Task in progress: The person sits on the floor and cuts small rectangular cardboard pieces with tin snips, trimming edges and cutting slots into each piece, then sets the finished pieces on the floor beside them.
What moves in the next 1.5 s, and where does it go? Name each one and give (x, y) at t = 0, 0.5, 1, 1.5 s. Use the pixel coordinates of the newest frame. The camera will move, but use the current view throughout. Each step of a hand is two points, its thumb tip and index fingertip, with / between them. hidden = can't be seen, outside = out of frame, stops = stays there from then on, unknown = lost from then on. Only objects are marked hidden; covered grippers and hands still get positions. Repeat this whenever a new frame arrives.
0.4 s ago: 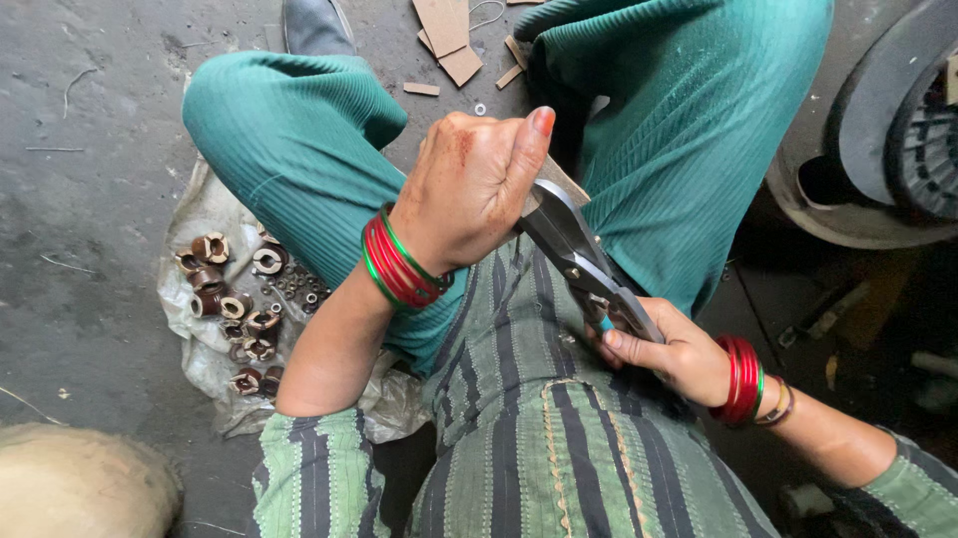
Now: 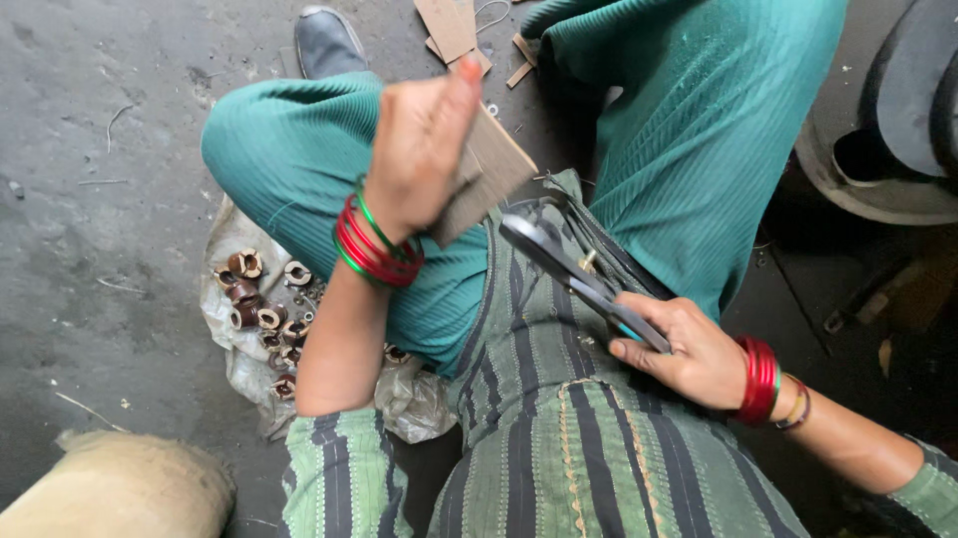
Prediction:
tin snips with teal handles: (584, 284) (682, 140) (662, 168) (545, 235)
slotted rectangular cardboard piece: (482, 172) (561, 250) (513, 218) (405, 125)
left hand: (472, 57)/(453, 124) (556, 182)/(540, 148) (540, 250)/(523, 170) (455, 156)/(408, 79)
right hand: (615, 353)/(629, 345) (603, 248)/(621, 212) (610, 304)/(597, 231) (610, 310)/(551, 259)

